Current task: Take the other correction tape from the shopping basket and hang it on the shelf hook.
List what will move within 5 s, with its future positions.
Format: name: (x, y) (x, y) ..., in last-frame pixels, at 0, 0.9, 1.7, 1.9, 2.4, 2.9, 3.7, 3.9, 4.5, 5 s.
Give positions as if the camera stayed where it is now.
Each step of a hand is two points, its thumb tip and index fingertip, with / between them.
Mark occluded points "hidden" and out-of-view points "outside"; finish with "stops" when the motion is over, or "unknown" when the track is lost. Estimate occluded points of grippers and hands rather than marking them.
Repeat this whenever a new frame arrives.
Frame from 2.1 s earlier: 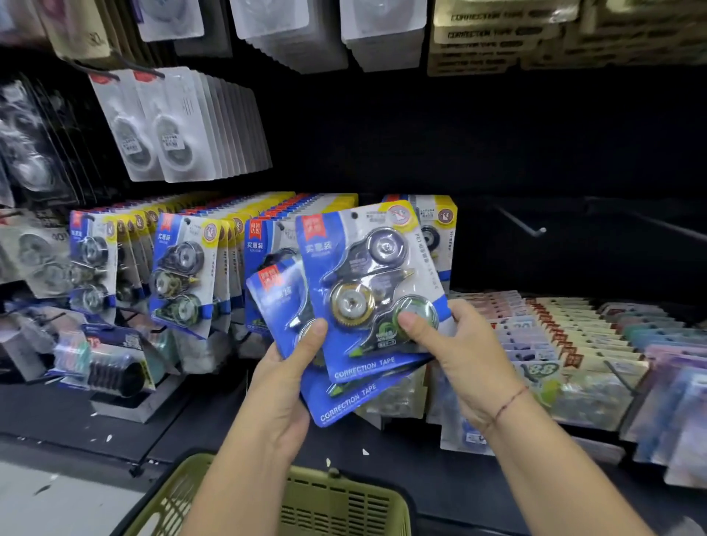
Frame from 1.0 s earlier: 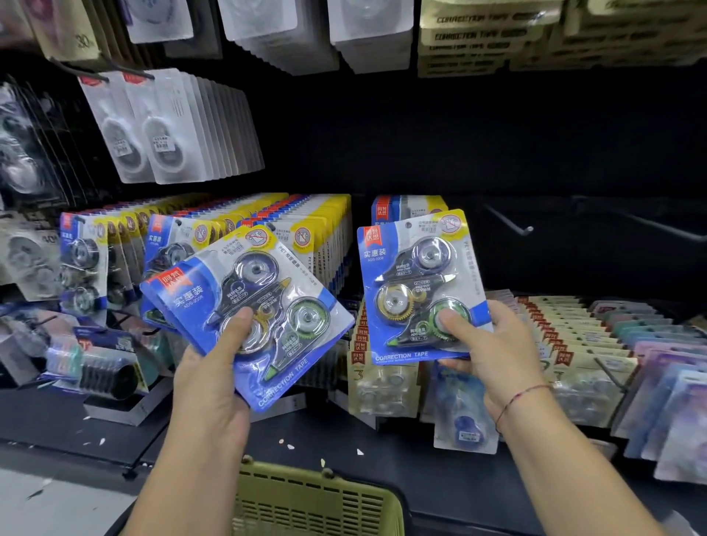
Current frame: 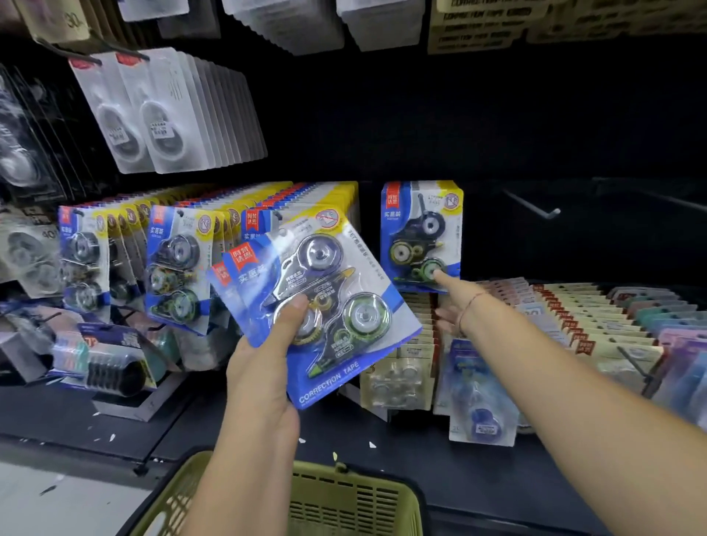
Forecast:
blue correction tape three-pack: (421, 236) hidden (425, 198) (425, 198) hidden hidden hidden hidden hidden hidden
blue correction tape three-pack: (320, 306) (420, 270) (433, 283) (427, 273) (425, 241) (431, 195) (431, 195) (431, 195) hidden hidden
blue correction tape three-pack: hidden (276, 311) (255, 311) (259, 310) (293, 309) (345, 304) (432, 285) (430, 287) (415, 244) (410, 247)
left hand: (305, 303)/(294, 289) (248, 302)/(263, 301) (221, 306)/(232, 309) (223, 305)/(235, 308) (255, 299)/(266, 297) (319, 293)/(328, 293) (322, 229)/(299, 200) (322, 229)/(300, 199) (330, 234)/(304, 201) outside/(676, 435)
right hand: (426, 269)/(439, 286) (435, 284)/(450, 291) (446, 292)/(458, 300) (442, 279)/(449, 294) (440, 255)/(478, 276) (391, 312)/(398, 314) (468, 294)/(474, 307) (462, 296)/(470, 313) (443, 274)/(462, 282) outside

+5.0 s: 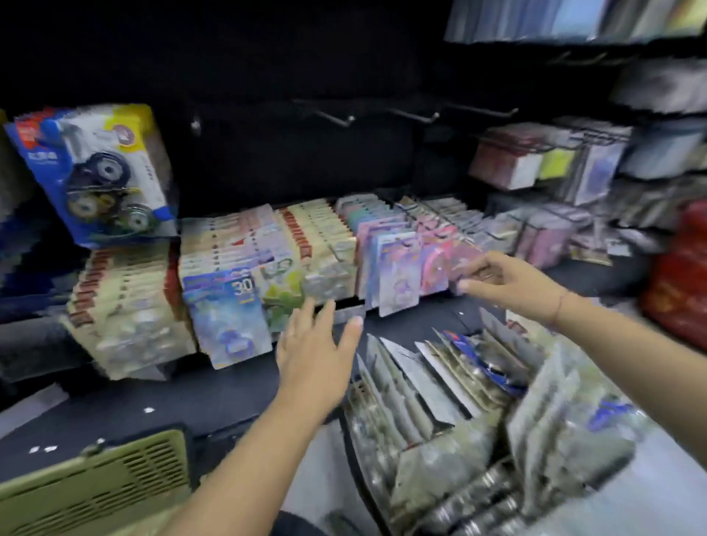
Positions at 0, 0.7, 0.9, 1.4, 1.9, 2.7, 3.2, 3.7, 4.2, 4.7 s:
blue correction tape three-pack: (484, 362) (493, 363) (495, 365) (456, 367) (431, 371) (426, 359) (399, 362) (407, 358) hidden hidden
blue correction tape three-pack: hidden hidden hidden (530, 352) (530, 352) (500, 281) (394, 358) (404, 353) (408, 371) (372, 359)
cream pack of clear correction tapes: hidden hidden hidden hidden (561, 406) (561, 406) (541, 417) (551, 301) (486, 336) (442, 332)
cream pack of clear correction tapes: hidden hidden hidden hidden hidden hidden (581, 437) (581, 437) (581, 437) (549, 451)
left hand: (360, 317)/(336, 297) (445, 389)/(416, 358) (446, 389)/(417, 359) (465, 327)/(462, 346) (424, 359)/(420, 357) (414, 339)/(409, 345) (396, 330)/(384, 339) (400, 326)/(394, 332) (426, 341)/(419, 344) (392, 333)/(382, 336)
right hand: (465, 294)/(471, 286) (469, 377)/(490, 351) (481, 384)/(490, 347) (450, 398)/(440, 346) (551, 310)/(552, 315) (529, 292)/(524, 295) (524, 391)/(504, 364) (551, 292)/(562, 299) (539, 350)/(521, 357) (570, 454)/(541, 423)

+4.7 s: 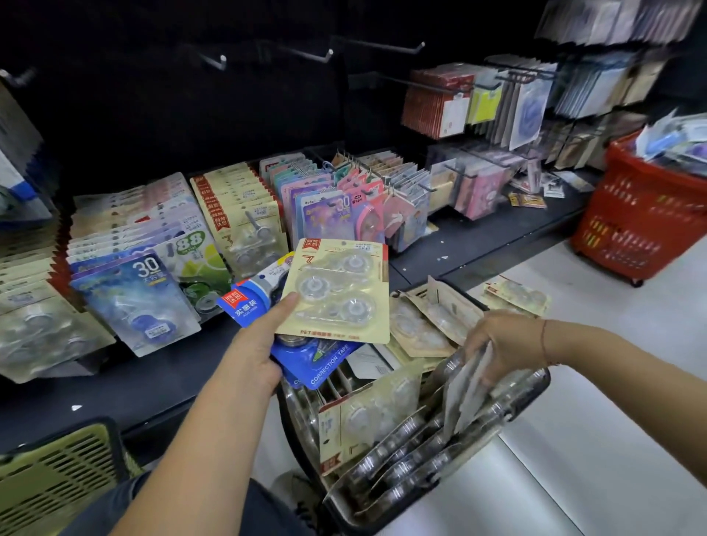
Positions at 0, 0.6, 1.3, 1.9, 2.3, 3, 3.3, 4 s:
blue correction tape three-pack: (285, 326) (246, 311) (242, 317) (253, 318) (303, 337) (308, 354) (306, 341) (322, 347)
cream pack of clear correction tapes: (336, 291) (291, 275) (287, 279) (299, 286) (332, 320) (350, 348) (364, 323) (308, 302)
cream pack of clear correction tapes: (462, 389) (410, 321) (411, 353) (432, 290) (397, 312) (360, 322) (354, 297) (325, 288)
left hand: (302, 298)/(294, 301) (263, 282)/(255, 292) (260, 286)/(250, 298) (271, 292)/(257, 296) (312, 309)/(313, 311) (327, 347)/(326, 334) (321, 325)/(321, 318) (314, 299)/(322, 287)
right hand: (480, 389)/(457, 365) (420, 325)/(422, 307) (416, 366)/(401, 327) (461, 277)/(446, 277) (386, 276)/(382, 259) (331, 292)/(328, 273) (315, 265)/(307, 211) (340, 284)/(331, 269)

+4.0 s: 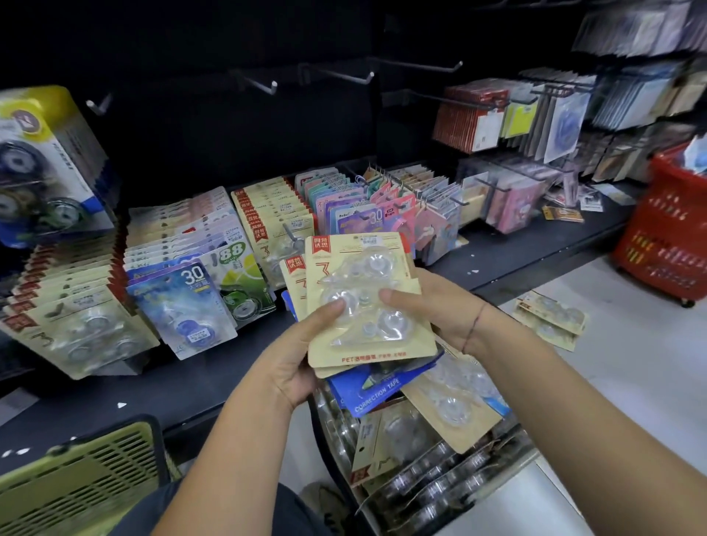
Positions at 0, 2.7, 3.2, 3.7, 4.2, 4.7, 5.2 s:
blue correction tape three-pack: (359, 359) outside outside outside outside outside outside
cream pack of clear correction tapes: (353, 315) outside outside outside outside outside outside
cream pack of clear correction tapes: (365, 301) outside outside outside outside outside (77, 188)
tan pack of clear correction tapes: (455, 398) outside outside outside stops
left hand: (354, 311)/(359, 299) outside outside outside outside outside outside
right hand: (377, 297)/(368, 282) (174, 140)/(175, 160) (167, 111)/(164, 122) (164, 121)/(168, 126) outside/(8, 225) (45, 199)/(87, 202) (130, 182)/(153, 178)

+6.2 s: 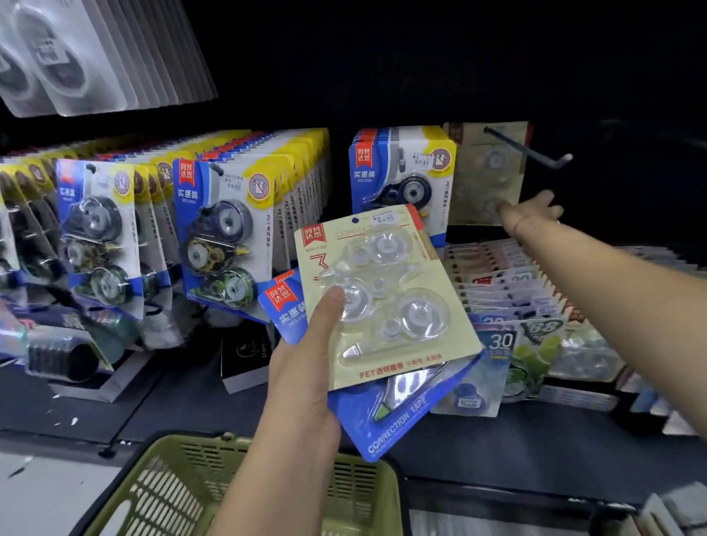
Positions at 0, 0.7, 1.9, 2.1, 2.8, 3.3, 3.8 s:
blue correction tape three-pack: (370, 370) (371, 407) (333, 340) (337, 339) (350, 338) (352, 335) (324, 329)
cream pack of clear correction tapes: (384, 296) (429, 331) (596, 272) (603, 268) (512, 189) (495, 175) (495, 175)
cream pack of clear correction tapes: (486, 174) (561, 156) (561, 156) (561, 156) hidden hidden hidden
left hand: (348, 290)/(348, 288) (365, 320)/(368, 304) (303, 284)/(304, 289) (307, 285)/(309, 290) (316, 285)/(320, 290) (324, 281)/(324, 288) (295, 278)/(297, 276)
right hand: (498, 200)/(541, 201) (417, 331)/(439, 313) (593, 258)/(585, 255) (599, 258)/(591, 253) (523, 186)/(532, 207) (502, 214)/(537, 224) (348, 329)/(389, 302)

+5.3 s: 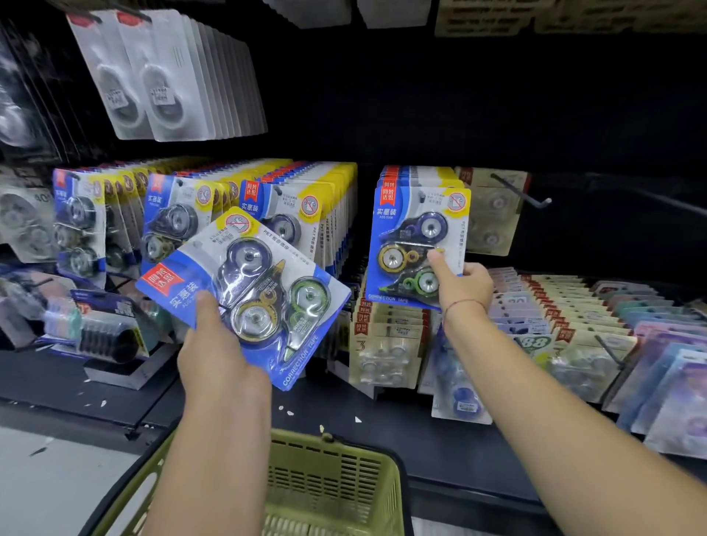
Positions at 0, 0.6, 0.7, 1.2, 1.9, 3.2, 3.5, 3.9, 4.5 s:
blue correction tape three-pack: (247, 296) (314, 292) (329, 293) (424, 258) (415, 240) (402, 233) stops
blue correction tape three-pack: (418, 245) (421, 224) (421, 224) (421, 224) hidden hidden hidden hidden hidden
left hand: (211, 283)/(226, 287) (269, 269)/(285, 276) (287, 268)/(301, 280) (312, 211)/(286, 187) (317, 211)/(293, 181) outside outside outside outside
right hand: (432, 248)/(444, 269) (383, 252)/(388, 291) (364, 288)/(368, 298) (443, 264)/(450, 274) (432, 253)/(440, 274) outside outside outside outside

